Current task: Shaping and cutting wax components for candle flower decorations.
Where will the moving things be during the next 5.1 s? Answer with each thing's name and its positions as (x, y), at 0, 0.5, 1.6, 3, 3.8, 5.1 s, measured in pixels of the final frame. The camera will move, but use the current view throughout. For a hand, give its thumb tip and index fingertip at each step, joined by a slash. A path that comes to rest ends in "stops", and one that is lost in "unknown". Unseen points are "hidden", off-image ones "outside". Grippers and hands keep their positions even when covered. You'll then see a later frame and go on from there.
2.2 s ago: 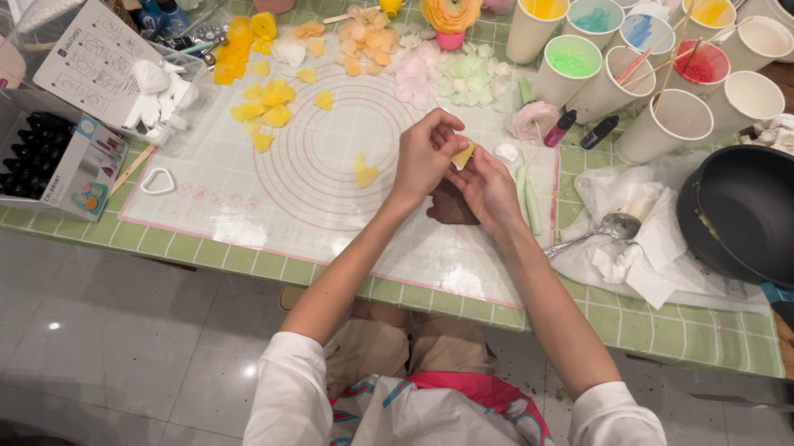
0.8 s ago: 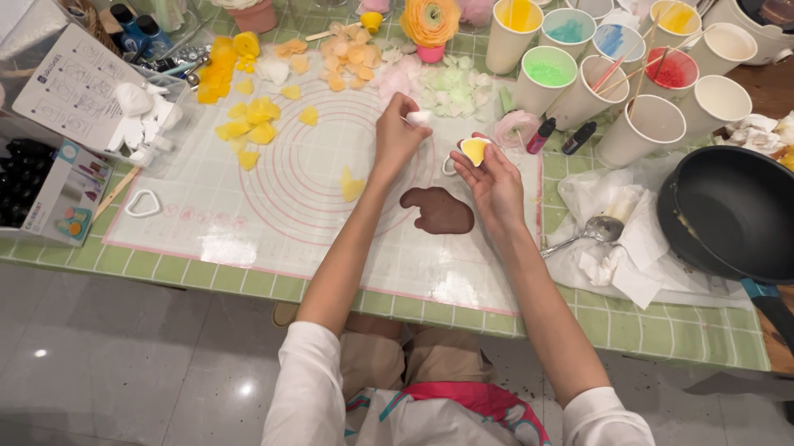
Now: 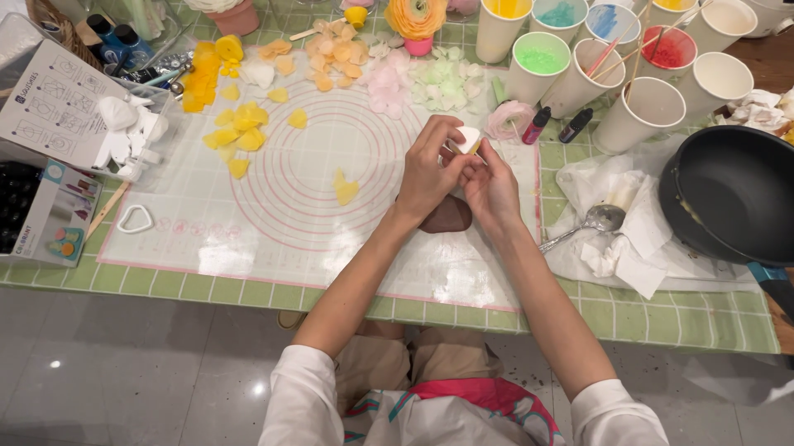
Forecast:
left hand: (471, 152)/(461, 133) (467, 163)/(468, 144) (464, 156)/(465, 144) (474, 167)/(462, 156) (477, 162)/(475, 157) (456, 143)/(454, 132)
right hand: (489, 140)/(466, 141) (487, 138)/(465, 134) (478, 156)/(477, 146) (488, 155)/(487, 136) (492, 154)/(485, 144) (485, 148)/(476, 127)

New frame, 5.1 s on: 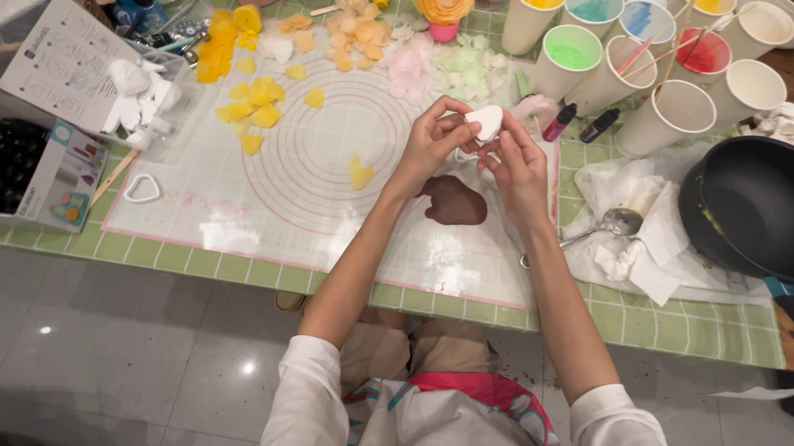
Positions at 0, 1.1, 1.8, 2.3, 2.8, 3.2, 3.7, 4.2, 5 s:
yellow wax petal: hidden (490, 131) (417, 105) (384, 122) (350, 139) (372, 127) (535, 140) (696, 163) hidden
pale yellow wax petal scrap: (360, 172) (360, 172) (360, 172) (360, 172) (358, 145) (373, 129) (535, 142) (694, 164) hidden
white petal mold base: (486, 130) (495, 137) (485, 133) (430, 118) (398, 124) (376, 145) stops
white petal mold lid: (484, 121) hidden (429, 129) (427, 126) (396, 133) (376, 150) stops
left hand: (474, 128)/(472, 117) (483, 148)/(479, 141) (406, 108)/(408, 108) (332, 144)/(324, 138) (340, 138)/(333, 137) (353, 126)/(347, 128) (526, 118)/(532, 133) (598, 161)/(606, 162) (525, 111)/(534, 114)
right hand: (504, 135)/(495, 112) (502, 136)/(495, 125) (507, 133)/(490, 120) (435, 127)/(441, 113) (396, 127)/(397, 113) (396, 123)/(381, 114) (541, 147)/(548, 112) (710, 166)/(707, 155) outside

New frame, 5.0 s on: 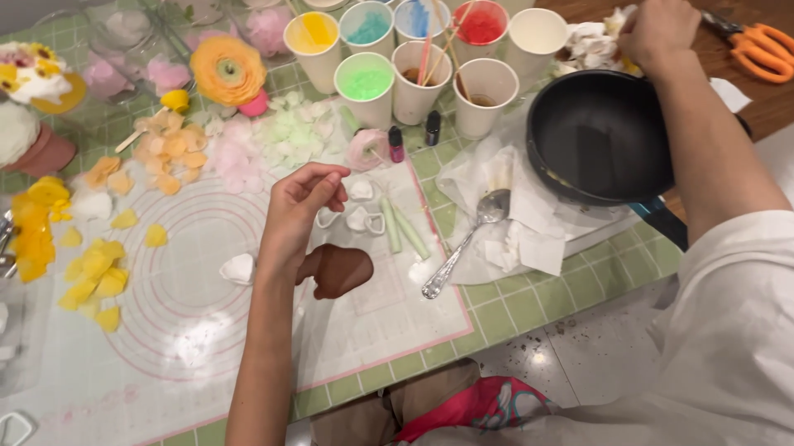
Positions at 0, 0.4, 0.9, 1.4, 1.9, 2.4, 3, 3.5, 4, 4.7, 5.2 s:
brown wax sheet: (336, 270) (336, 270) (336, 270) (320, 262) (322, 261) (325, 255) (315, 257) (313, 257) (310, 254) (280, 199) (295, 222)
black-handled scissors: (699, 138) (699, 138) (699, 138) (699, 138) (699, 138) (699, 138) (699, 138) (700, 140) (778, 136) (348, 309) (314, 301)
left hand: (335, 178)/(347, 175) (291, 180)/(294, 175) (295, 253)/(299, 245) (289, 271)/(282, 242) (284, 237)/(279, 231) (293, 226)/(275, 237) (296, 239)/(281, 241) (297, 240)/(290, 240) (290, 234)/(285, 235) (264, 218)/(254, 190) (277, 230)/(275, 218)
right hand: (637, 30)/(635, 26) (631, 21)/(627, 20) (420, 212)/(416, 206) (355, 279)/(350, 269) (352, 279)/(347, 270) (365, 266)/(359, 256) (682, 113)/(704, 104) (670, 127)/(695, 133) (776, 67)/(736, 101) (369, 286)/(376, 279) (352, 277)/(365, 270)

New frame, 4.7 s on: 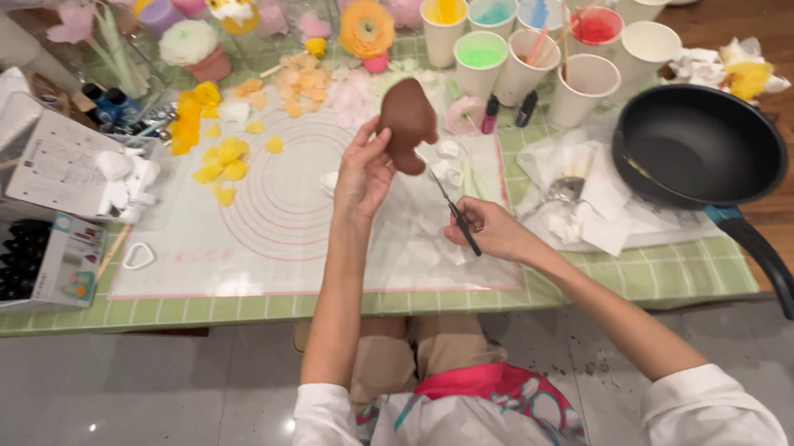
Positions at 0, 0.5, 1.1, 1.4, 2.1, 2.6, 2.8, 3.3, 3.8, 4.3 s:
brown wax sheet: (407, 124) (412, 150) (414, 174) (413, 175) (411, 175) (410, 175) (422, 181) (424, 183) (418, 196) (416, 200)
black-handled scissors: (457, 214) (443, 201) (440, 204) (438, 207) (439, 212) stops
left hand: (385, 140)/(381, 116) (390, 154)/(389, 145) (393, 169)/(394, 152) (390, 166)/(397, 155) (390, 169)/(392, 156) (391, 166)/(393, 152) (405, 171)/(409, 157) (410, 178)/(410, 155) (407, 181)/(406, 150) (407, 181)/(396, 146)
right hand: (450, 230)/(456, 227) (438, 217)/(447, 218) (434, 209)/(449, 233) (435, 214)/(456, 241) (437, 217)/(460, 241) (442, 209)/(456, 246) (442, 205)/(455, 240) (440, 210)/(464, 238) (451, 201)/(460, 243) (452, 185)/(442, 245)

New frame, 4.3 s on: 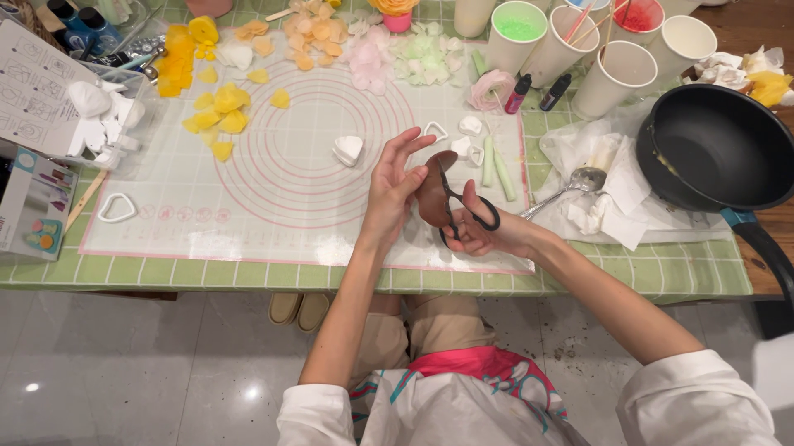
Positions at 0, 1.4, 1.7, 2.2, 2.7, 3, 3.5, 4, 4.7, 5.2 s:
brown wax sheet: (433, 191) (393, 204) (392, 198) (389, 189) (389, 189) (389, 189) (395, 184) (440, 69) (447, 79) (460, 108)
black-handled scissors: (457, 204) (459, 223) (453, 224) stops
pale green wax stem with wick: (504, 173) (504, 173) (504, 173) (504, 179) (496, 169) (499, 168) (517, 128) (480, 114) (501, 93) (502, 108)
left hand: (426, 170)/(418, 130) (407, 161)/(414, 135) (431, 149)/(438, 135) (396, 153)/(401, 142) (395, 158)/(397, 149) (370, 170)/(370, 170) (389, 180)/(389, 167) (422, 62)/(429, 40) (434, 93)/(438, 66) (451, 111)/(455, 81)
right hand: (474, 179)/(453, 239) (472, 250)/(479, 213) (506, 170)/(510, 167) (499, 172)/(511, 171) (492, 157)/(503, 159) (496, 161)/(506, 162) (522, 122)/(509, 119) (487, 97)/(469, 97) (509, 92)/(486, 90) (485, 107)/(481, 117)

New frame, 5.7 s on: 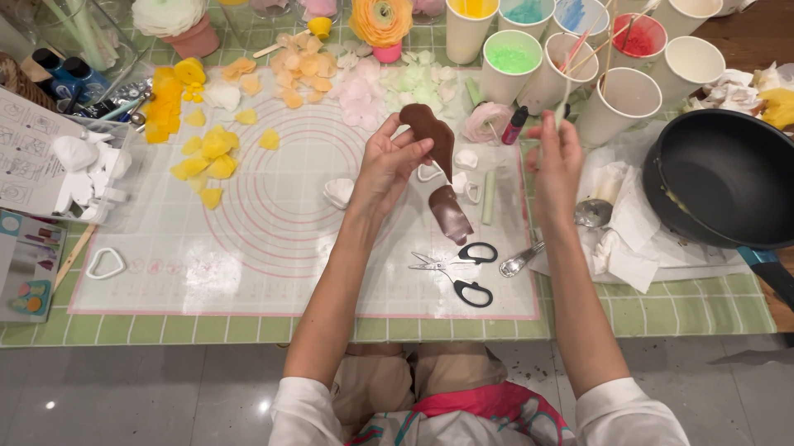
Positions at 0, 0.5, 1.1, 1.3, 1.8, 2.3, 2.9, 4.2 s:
brown wax sheet: (432, 136) (461, 156) (470, 149) (474, 151) (480, 169) (485, 162) (479, 161) (485, 160)
pale green wax stem with wick: (558, 119) hidden hidden hidden (471, 165) (468, 163) (463, 158) (468, 156)
left hand: (426, 142)/(422, 113) (443, 151)/(442, 145) (453, 153)/(455, 149) (457, 156)/(456, 148) (457, 162)/(459, 145) (470, 177)/(476, 157) (466, 170)/(461, 158) (468, 163)/(468, 150)
right hand: (544, 125)/(547, 116) (469, 172)/(460, 148) (482, 158)/(462, 167) (486, 158)/(465, 163) (487, 176)/(468, 175) (483, 168)/(488, 145) (480, 163)/(462, 154) (487, 159)/(467, 147)

